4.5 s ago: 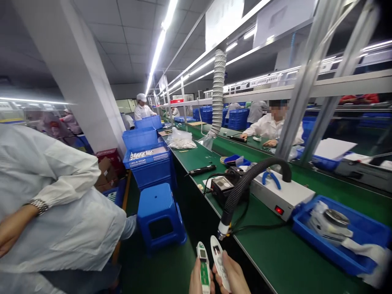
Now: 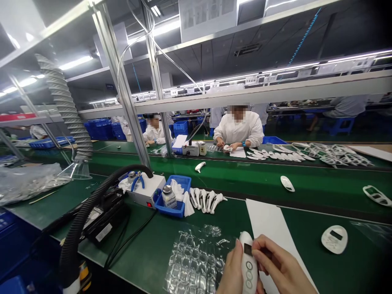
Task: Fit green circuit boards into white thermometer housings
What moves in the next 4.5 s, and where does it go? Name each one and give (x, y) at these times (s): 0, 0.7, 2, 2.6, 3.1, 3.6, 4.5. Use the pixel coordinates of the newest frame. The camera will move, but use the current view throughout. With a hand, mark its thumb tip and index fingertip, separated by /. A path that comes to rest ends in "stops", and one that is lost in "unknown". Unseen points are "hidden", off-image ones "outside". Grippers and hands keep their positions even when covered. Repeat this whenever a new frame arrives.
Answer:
white thermometer housing with green circuit board: (247, 265) (240, 265) (232, 174) (224, 171) stops
white thermometer front cover: (287, 184) (287, 184) (287, 184) (287, 184) (287, 184) (287, 184) (229, 144)
left hand: (233, 234)/(261, 268) (228, 237)/(251, 261) (213, 216)/(216, 219) (258, 226)/(261, 219) (283, 253)/(273, 234) (222, 180)/(224, 174) (226, 178)/(222, 174)
right hand: (251, 247)/(253, 260) (243, 247)/(243, 255) (234, 176)/(235, 174) (217, 192)/(218, 192) (233, 196)/(235, 200) (266, 187)/(266, 191) unknown

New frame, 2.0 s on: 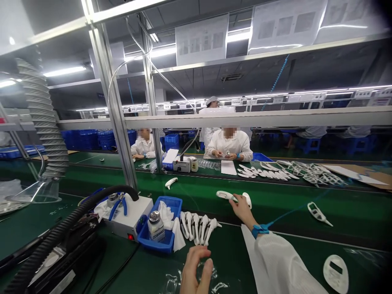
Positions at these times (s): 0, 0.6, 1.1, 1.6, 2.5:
white thermometer housing with green circuit board: (226, 196) (218, 194) stops
white thermometer front cover: (247, 199) (247, 199) (247, 199) (247, 199) (227, 169)
left hand: (208, 254)/(211, 256) (261, 268)/(262, 257) outside/(276, 275) (214, 201)/(217, 194) (219, 198)/(214, 193)
right hand: (227, 198)/(228, 195) (211, 218)/(212, 217) (228, 222)/(230, 227) (260, 211)/(260, 215) unknown

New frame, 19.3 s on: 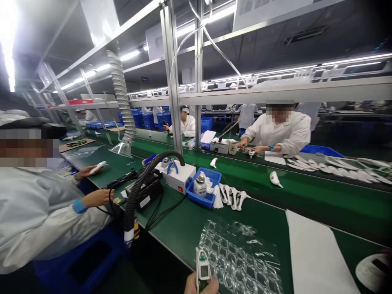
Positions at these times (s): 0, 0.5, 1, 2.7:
white thermometer housing with green circuit board: hidden hidden (180, 273) (135, 288)
white thermometer front cover: hidden hidden (196, 268) (152, 269)

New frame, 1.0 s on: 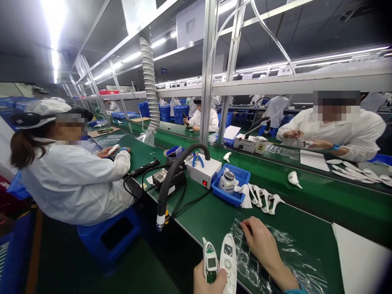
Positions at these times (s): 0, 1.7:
white thermometer housing with green circuit board: (211, 264) (166, 267)
white thermometer front cover: (228, 263) (182, 254)
left hand: (225, 269)/(219, 271) (150, 252)/(169, 260)
right hand: (242, 222)/(244, 229) (171, 242)/(169, 254)

